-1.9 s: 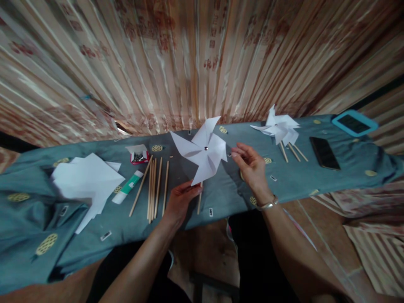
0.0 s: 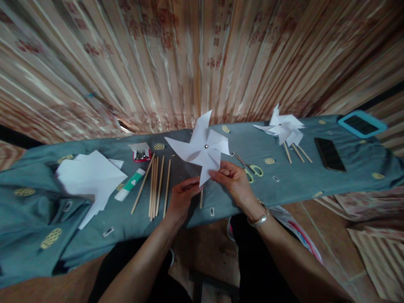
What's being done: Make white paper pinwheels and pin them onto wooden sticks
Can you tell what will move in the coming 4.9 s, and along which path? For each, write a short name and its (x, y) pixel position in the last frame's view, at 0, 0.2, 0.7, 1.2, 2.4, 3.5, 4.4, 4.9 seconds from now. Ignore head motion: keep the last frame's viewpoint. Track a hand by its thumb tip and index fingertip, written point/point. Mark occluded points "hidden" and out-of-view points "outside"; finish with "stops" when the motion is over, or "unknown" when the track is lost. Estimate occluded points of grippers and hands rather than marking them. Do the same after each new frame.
white paper pinwheel on a wooden stick: (206, 147) (206, 147) (195, 141) (190, 137) (193, 139) (252, 124) (272, 126) (271, 127)
left hand: (205, 185)/(201, 179) (206, 185)/(203, 178) (201, 182)/(197, 177) (199, 182)/(196, 178) (202, 183)/(198, 178) (201, 179)/(197, 171) (204, 181)/(200, 173) (204, 181)/(200, 173)
right hand: (209, 173)/(210, 166) (207, 173)/(209, 170) (199, 188)/(202, 187) (191, 196)/(196, 195) (197, 194)/(201, 190) (258, 163)/(258, 164) (278, 152)/(282, 154) (277, 149)/(286, 151)

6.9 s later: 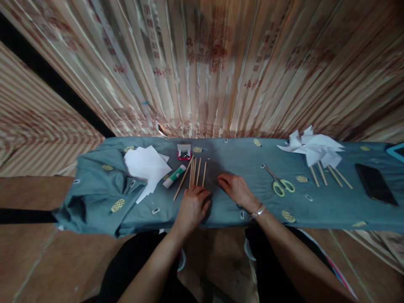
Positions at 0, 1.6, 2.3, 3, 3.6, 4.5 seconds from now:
square white paper sheet: (148, 165) (145, 166) (149, 159) (243, 200) (243, 192) (238, 189)
left hand: (207, 201)/(210, 194) (220, 216)/(220, 221) (219, 213)/(219, 217) (214, 205)/(227, 198) (226, 199)/(227, 197) (239, 223)/(238, 200)
right hand: (219, 181)/(216, 182) (153, 157)/(155, 159) (160, 145)/(165, 151) (246, 181)/(246, 181) (257, 212)/(253, 195) (247, 185)/(248, 185)

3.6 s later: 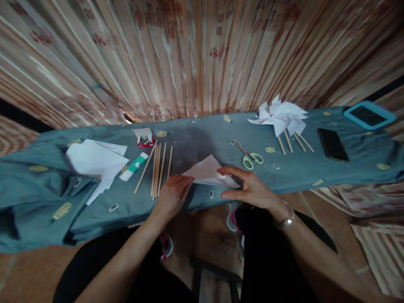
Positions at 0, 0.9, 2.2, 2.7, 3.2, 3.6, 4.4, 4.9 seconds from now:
left hand: (191, 183)/(194, 181) (208, 204)/(206, 182) (209, 205)/(205, 181) (207, 202)/(205, 181) (208, 199)/(209, 182) (205, 199)/(203, 181) (193, 199)/(188, 182) (194, 195)/(191, 176)
right hand: (220, 191)/(218, 174) (216, 165)/(217, 165) (212, 175)/(212, 164) (221, 180)/(222, 164) (236, 182)/(235, 167) (222, 180)/(223, 165) (229, 178)/(227, 169) (232, 168)/(231, 169)

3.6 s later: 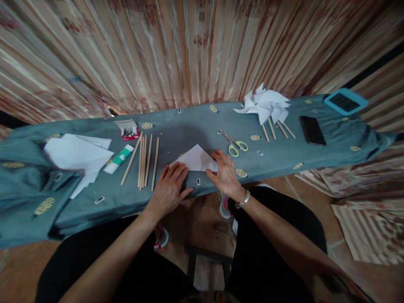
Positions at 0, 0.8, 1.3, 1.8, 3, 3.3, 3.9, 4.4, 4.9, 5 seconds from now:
square white paper sheet: (196, 159) (196, 159) (198, 155) (200, 157) (191, 170) stops
left hand: (192, 187)/(190, 170) (180, 188)/(175, 172) (180, 184)/(176, 166) (187, 175)/(197, 165) (176, 186)/(181, 182) (179, 188)/(186, 185) (183, 186)/(193, 174) (194, 195)/(195, 175) stops
right hand: (208, 169)/(209, 155) (214, 166)/(213, 158) (216, 156)/(216, 157) (199, 177)/(197, 179) (203, 179)/(198, 172) (203, 181)/(197, 181) (203, 169)/(203, 169) (204, 169)/(203, 165) stops

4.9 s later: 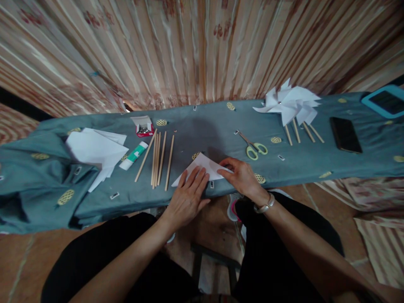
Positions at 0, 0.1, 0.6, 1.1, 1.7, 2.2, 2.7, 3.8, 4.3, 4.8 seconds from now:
square white paper sheet: (203, 169) (203, 169) (203, 169) (202, 168) (204, 170) (203, 171) (203, 171) (208, 167) (212, 164) (208, 147)
left hand: (208, 198)/(209, 175) (208, 199)/(208, 175) (208, 200)/(208, 176) (207, 199)/(207, 176) (191, 207)/(192, 184) (183, 216)/(184, 193) (187, 214)/(193, 193) (179, 212)/(183, 191) (192, 198)/(190, 175) (177, 161)/(172, 147)
right hand: (219, 170)/(218, 167) (219, 170)/(218, 166) (219, 170)/(218, 166) (209, 177)/(212, 165) (221, 177)/(219, 166) (232, 174)/(225, 165) (200, 196)/(188, 190) (243, 190)/(235, 178) (224, 166)/(226, 155) (221, 163)/(220, 161)

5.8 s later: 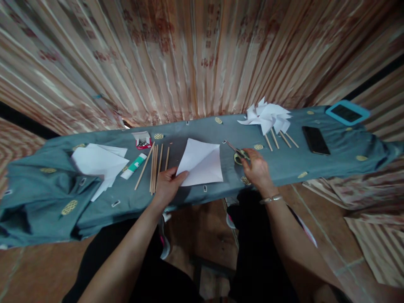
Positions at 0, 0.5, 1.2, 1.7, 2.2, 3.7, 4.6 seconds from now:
square white paper sheet: (201, 162) (195, 163) (174, 151) (178, 154) (181, 154) (178, 156) (186, 159)
green-handled scissors: (239, 154) (237, 159) (199, 190) (197, 189) (197, 190) (198, 187) (200, 187)
left hand: (190, 172)/(187, 173) (177, 164)/(177, 162) (155, 157)/(154, 155) (158, 159)/(157, 158) (161, 159)/(160, 159) (161, 160)/(160, 162) (168, 162)/(167, 162)
right hand: (243, 158)/(241, 150) (238, 164)/(239, 160) (202, 201)/(191, 193) (199, 197)/(190, 191) (199, 197)/(190, 193) (196, 199)/(191, 194) (197, 195)/(191, 193)

